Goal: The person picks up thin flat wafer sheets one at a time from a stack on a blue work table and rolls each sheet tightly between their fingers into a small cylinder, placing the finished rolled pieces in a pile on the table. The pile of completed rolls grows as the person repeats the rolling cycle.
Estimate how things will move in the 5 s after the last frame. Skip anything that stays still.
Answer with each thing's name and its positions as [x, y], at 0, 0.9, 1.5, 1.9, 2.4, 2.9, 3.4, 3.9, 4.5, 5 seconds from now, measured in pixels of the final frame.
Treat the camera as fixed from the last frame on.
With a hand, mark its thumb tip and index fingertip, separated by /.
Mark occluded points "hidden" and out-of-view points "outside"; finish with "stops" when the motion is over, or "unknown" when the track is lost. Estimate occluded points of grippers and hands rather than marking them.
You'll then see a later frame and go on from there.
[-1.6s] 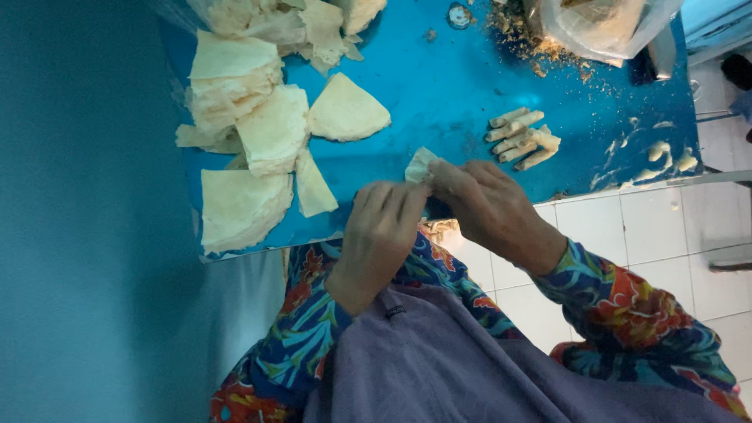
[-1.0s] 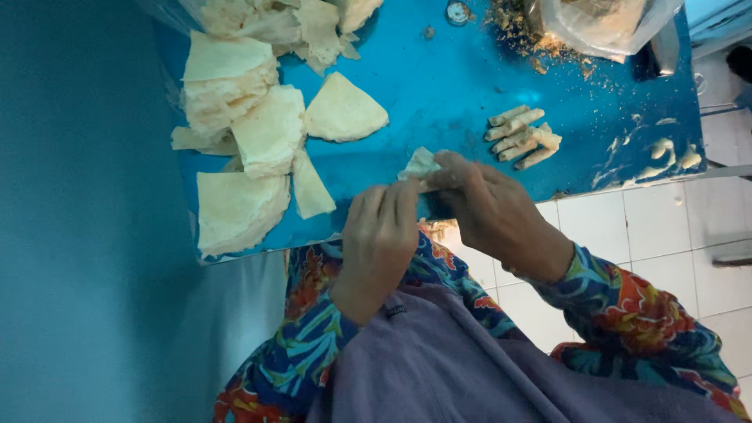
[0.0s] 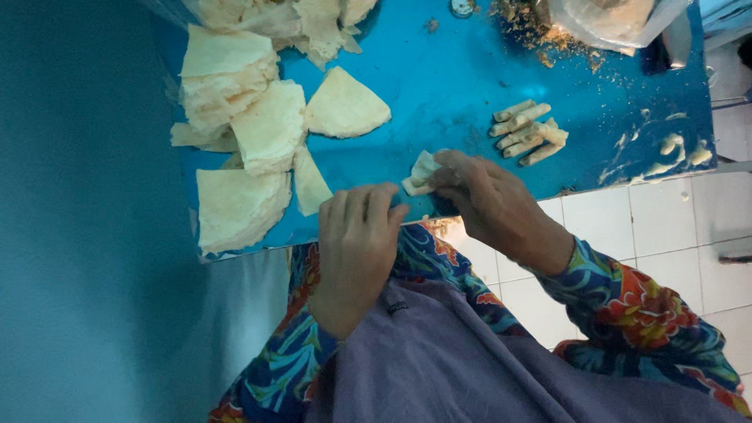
thin wafer sheet: [422, 175] [418, 177] [419, 175] [417, 177] [419, 175] [422, 173] [421, 167] [421, 167] [465, 129] [506, 93]
left hand: [409, 208]/[397, 187] [410, 214]/[403, 195] [407, 216]/[412, 194] [411, 215]/[394, 198] [418, 215]/[409, 195] [414, 186]/[412, 184] [417, 190]/[413, 184] [410, 194]/[413, 177] [425, 195]/[412, 156] [344, 109]/[314, 58]
right hand: [443, 193]/[439, 156] [441, 197]/[435, 169] [439, 198]/[436, 170] [437, 198]/[434, 177] [435, 199]/[434, 179] [432, 187]/[426, 122] [434, 186]/[429, 139] [434, 187]/[427, 137] [453, 197]/[430, 153] [508, 100]/[526, 40]

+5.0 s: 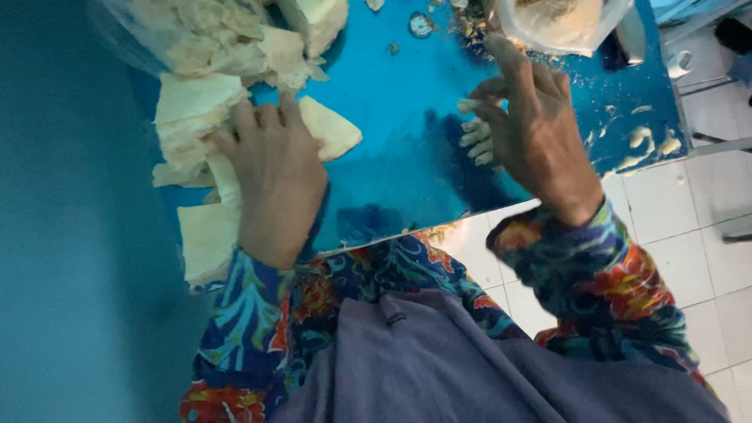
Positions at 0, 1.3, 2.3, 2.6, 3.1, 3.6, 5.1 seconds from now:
small stack of triangular wafer sheets: [329, 130] [397, 182] [307, 168] stops
thin wafer sheet: hidden [410, 183] [400, 181] [405, 173] [428, 177] [426, 189] [418, 191]
left hand: [319, 135]/[285, 91] [393, 185]/[387, 149] [391, 217]/[388, 201] [393, 186]/[390, 175] [416, 189]/[410, 175] [404, 193]/[396, 173] [418, 206]/[416, 195]
right hand: [472, 112]/[479, 56] [423, 175]/[431, 133] [422, 204]/[419, 173] [419, 189]/[421, 143] [452, 165]/[447, 128] [455, 166]/[457, 124] [439, 199]/[456, 153]

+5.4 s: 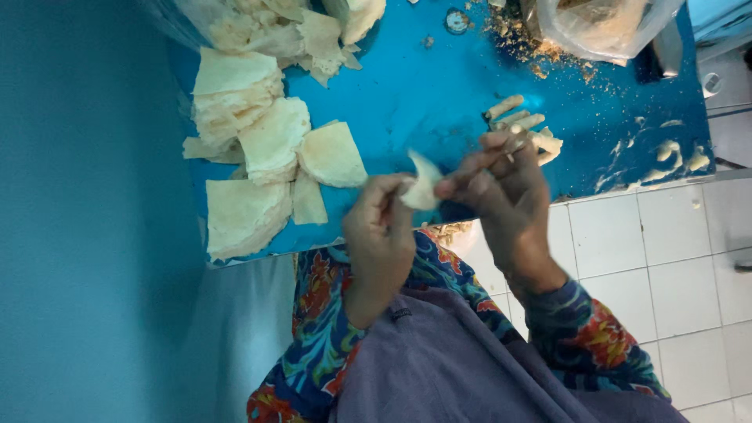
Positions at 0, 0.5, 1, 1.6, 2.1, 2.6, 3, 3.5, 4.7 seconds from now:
thin wafer sheet: [423, 182] [469, 191] [422, 166] [432, 176] [432, 176] [426, 180] stops
thin wafer sheet: hidden [386, 194] [356, 164] [309, 116] [293, 114] stops
left hand: [412, 188]/[416, 181] [356, 176]/[362, 167] [381, 191]/[393, 173] [304, 132]/[307, 101] [408, 213]/[408, 192] [411, 221]/[409, 204] [404, 217]/[408, 201] [407, 217]/[406, 201] [392, 196]/[380, 179]
right hand: [466, 183]/[486, 139] [496, 166]/[500, 138] [425, 203]/[435, 147] [690, 220]/[656, 181] [564, 193]/[531, 176] [460, 164]/[427, 135] [459, 176]/[426, 148] [557, 90]/[553, 57] outside

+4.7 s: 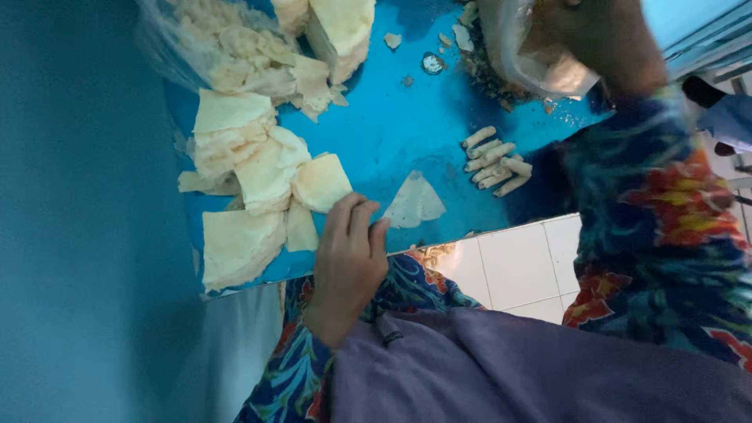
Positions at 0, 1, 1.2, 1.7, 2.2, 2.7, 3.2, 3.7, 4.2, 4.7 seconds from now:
thin wafer sheet: [414, 202] [414, 202] [412, 194] [422, 198] [417, 194] [413, 191] [416, 189] [416, 185] [415, 190] [415, 179]
left hand: [387, 221]/[376, 205] [401, 226]/[390, 215] [398, 219]/[382, 218] [405, 219]/[395, 216] [406, 232]/[417, 211] [414, 224]/[405, 206] [409, 221]/[413, 203] [408, 208]/[412, 201] [406, 193]/[407, 196] [406, 205]/[407, 195]
right hand: [553, 26]/[553, 17] [428, 203]/[439, 171] [424, 218]/[417, 198] [462, 204]/[452, 188] [446, 210]/[446, 188] [434, 230]/[431, 183] [432, 226]/[431, 185] [429, 200]/[425, 158] [426, 194]/[423, 147] [428, 203]/[422, 167]

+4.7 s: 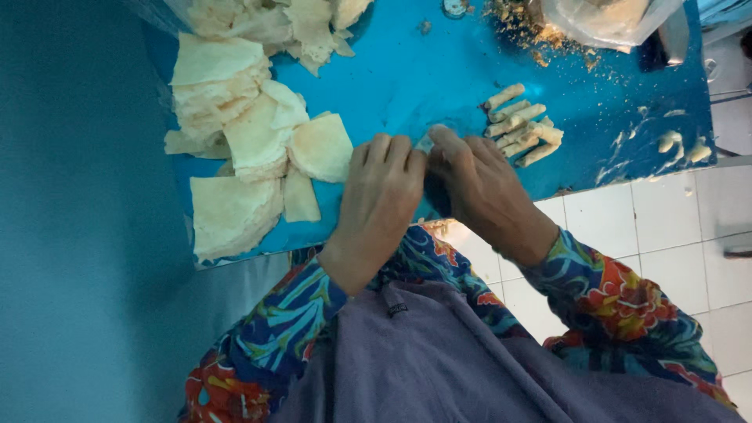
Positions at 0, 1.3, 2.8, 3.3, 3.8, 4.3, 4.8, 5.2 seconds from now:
small stack of triangular wafer sheets: [321, 148] [344, 154] [414, 185] [417, 176] [333, 171] [317, 169] stops
thin wafer sheet: [286, 106] [281, 91] [320, 96] stops
thin wafer sheet: hidden hidden [436, 181] [425, 192] [520, 127] [442, 176] [433, 190] [433, 191]
left hand: [413, 177]/[415, 166] [314, 132]/[312, 136] [414, 181]/[417, 150] [416, 188]/[412, 154] [328, 177]/[310, 140] [403, 214]/[413, 197] [406, 228]/[411, 211] [405, 228]/[411, 211]
right hand: [438, 175]/[433, 134] [430, 143]/[442, 81] [448, 173]/[472, 106] [444, 183]/[468, 126] [524, 136]/[565, 82] [498, 168]/[474, 127] [464, 182]/[417, 165] [465, 176]/[423, 159]

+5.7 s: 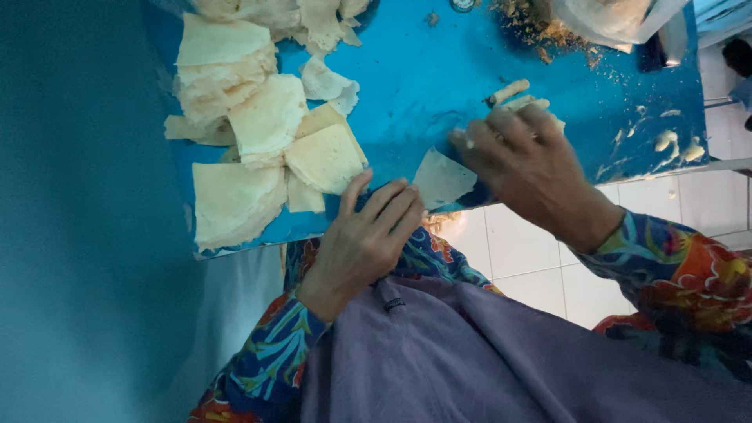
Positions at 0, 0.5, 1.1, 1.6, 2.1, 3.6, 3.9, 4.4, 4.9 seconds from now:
thin wafer sheet: [442, 180] [442, 180] [442, 180] [442, 180] [442, 180] [442, 175] [439, 170] stops
left hand: [409, 220]/[418, 203] [404, 221]/[419, 198] [411, 220]/[420, 196] [412, 218]/[418, 195] [411, 198]/[397, 191] [426, 218]/[440, 188] [427, 206]/[441, 181] [431, 204]/[435, 181] [433, 168]/[427, 170]
right hand: [479, 160]/[455, 135] [500, 172]/[483, 155] outside outside unknown

